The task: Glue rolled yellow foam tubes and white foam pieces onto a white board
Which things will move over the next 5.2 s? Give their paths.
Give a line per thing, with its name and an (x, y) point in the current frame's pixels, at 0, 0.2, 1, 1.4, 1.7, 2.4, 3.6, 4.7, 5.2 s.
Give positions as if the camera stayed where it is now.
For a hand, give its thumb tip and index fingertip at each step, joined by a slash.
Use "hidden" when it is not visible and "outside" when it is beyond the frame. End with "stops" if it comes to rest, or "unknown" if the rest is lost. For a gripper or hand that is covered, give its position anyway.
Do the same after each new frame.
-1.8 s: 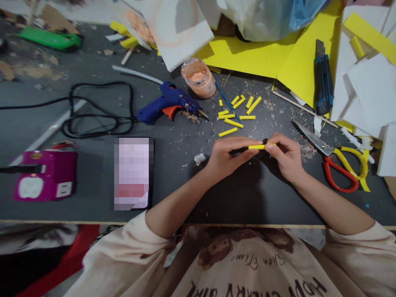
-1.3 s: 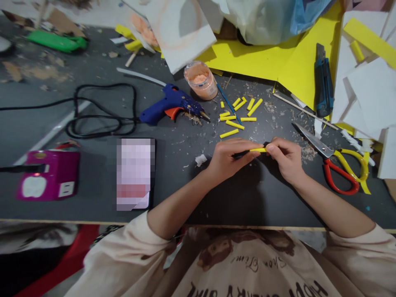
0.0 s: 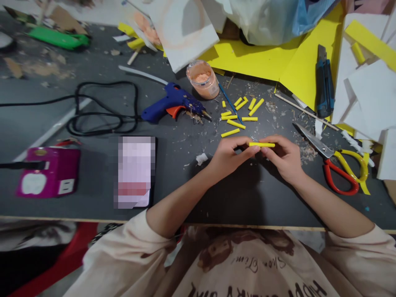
left hand: (265, 147)/(254, 156) (252, 135)/(256, 155) (255, 144)/(257, 142) (256, 146)/(257, 145) (253, 145)/(257, 133) (256, 144)/(257, 149) (257, 142)/(258, 148) (255, 144)/(257, 141) (255, 143)/(256, 144)
right hand: (260, 149)/(257, 142) (260, 147)/(257, 146) (261, 146)/(260, 142) (261, 147)/(259, 145) (264, 142)/(262, 140) (261, 146)/(261, 142) (258, 151)/(260, 148) (262, 146)/(265, 145) (262, 146)/(264, 142)

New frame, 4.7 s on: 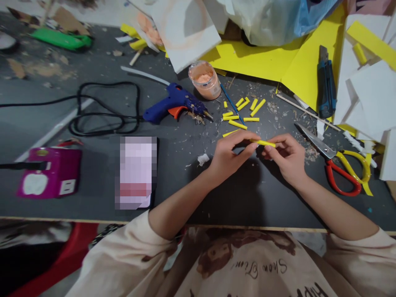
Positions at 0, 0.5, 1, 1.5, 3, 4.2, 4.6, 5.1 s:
long yellow foam tube: (264, 143) (265, 143) (265, 148) (270, 139) (269, 139) (262, 144) (257, 125) (257, 127)
yellow foam sheet: (309, 65) (309, 65) (309, 65) (309, 65) (309, 65) (309, 65) (309, 65) (316, 59)
left hand: (257, 144)/(259, 141) (257, 144)/(258, 145) (258, 148)/(259, 149) (261, 149)/(259, 151) (249, 138)/(249, 144) (257, 144)/(254, 150) (250, 135)/(251, 128) (253, 140)/(258, 140)
right hand: (264, 147)/(267, 145) (264, 146)/(266, 143) (261, 151)/(261, 149) (269, 142)/(269, 139) (266, 142)/(266, 138) (262, 145)/(262, 151) (274, 135)/(272, 134) (291, 99)/(293, 96)

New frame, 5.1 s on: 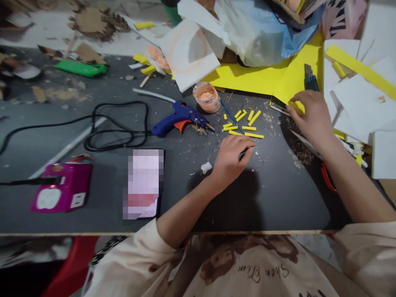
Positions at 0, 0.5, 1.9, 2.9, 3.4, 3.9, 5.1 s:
yellow foam sheet: (299, 78) (336, 72) (305, 82) (299, 91) stops
white board with orange ring: (189, 55) (189, 55) (189, 55) (189, 55) (172, 5) (292, 194) (261, 163)
left hand: (252, 147)/(256, 147) (252, 148)/(257, 148) (294, 103)/(299, 102) (257, 158)/(259, 147) (261, 167)/(268, 158) (220, 186)/(216, 182) (215, 132)/(212, 114)
right hand: (282, 109)/(285, 107) (362, 72)/(368, 82) (305, 126)/(305, 109) (234, 68)/(240, 85) (218, 27)/(221, 41) (313, 165)/(321, 174) (249, 109)/(241, 112)

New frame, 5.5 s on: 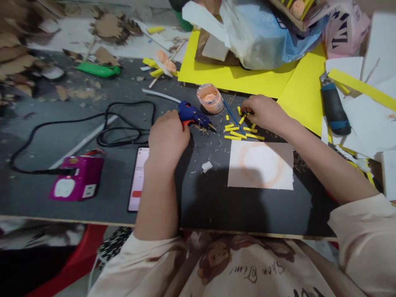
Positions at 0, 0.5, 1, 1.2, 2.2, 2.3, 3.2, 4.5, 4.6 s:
white board with orange ring: (261, 165) (261, 165) (261, 165) (260, 164) (258, 151) stops
blue hot glue gun: (189, 116) (179, 108) (196, 120) (195, 120) (225, 141) (224, 141) (226, 141) (207, 130) (209, 130)
short yellow foam tube: (243, 118) hidden hidden hidden (269, 144) (267, 144) (267, 145) (263, 169) (263, 169)
left hand: (183, 126)/(183, 119) (183, 125)/(168, 110) (204, 131)/(194, 128) (203, 132)/(193, 130) (231, 149)/(220, 143) (231, 149)/(221, 143) (229, 149)/(221, 145) (218, 136)/(208, 134) (219, 136)/(207, 134)
right hand: (248, 113)/(242, 114) (251, 113)/(248, 114) (273, 174)/(262, 172) (265, 194)/(260, 181) (266, 146)/(266, 144) (265, 148)/(267, 145) (265, 149)/(266, 147) (268, 170)/(264, 174) (268, 170)/(263, 174)

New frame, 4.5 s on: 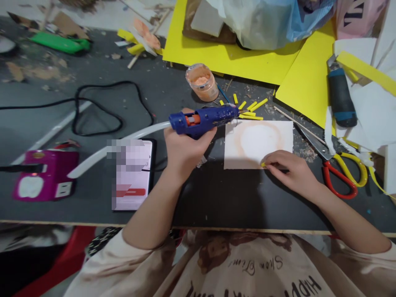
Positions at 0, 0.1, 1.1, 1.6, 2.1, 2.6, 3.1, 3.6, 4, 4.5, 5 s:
blue hot glue gun: (201, 120) (202, 120) (199, 119) (197, 118) (168, 105) (155, 102) (192, 118) (217, 129) (221, 131) stops
short yellow foam tube: (222, 102) (222, 102) (222, 102) (222, 102) (222, 102) (246, 116) (271, 130) (270, 133) stops
right hand: (268, 165)/(264, 169) (268, 165)/(263, 169) (269, 169)/(262, 171) (267, 172)/(262, 171) (242, 106)/(235, 110) (225, 94)/(224, 96) (266, 133)/(271, 129) (265, 136)/(270, 134) stops

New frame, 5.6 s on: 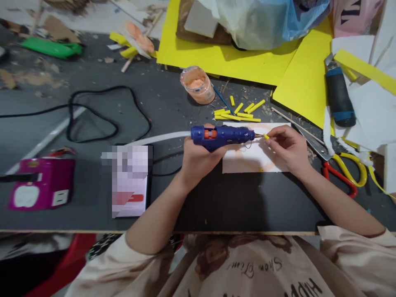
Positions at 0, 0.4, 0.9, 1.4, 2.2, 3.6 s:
blue hot glue gun: (219, 135) (218, 135) (204, 127) (199, 123) stops
short yellow foam tube: (267, 137) (266, 137) (271, 142) (262, 162) stops
left hand: (226, 143)/(217, 141) (225, 143)/(215, 139) (218, 134)/(205, 132) (214, 132)/(200, 128) (214, 132)/(201, 132) (214, 131)/(199, 129)
right hand: (264, 140)/(267, 137) (264, 140)/(267, 137) (270, 143)/(273, 141) (269, 161)/(262, 163) (266, 162)/(262, 166) (263, 159)/(263, 168)

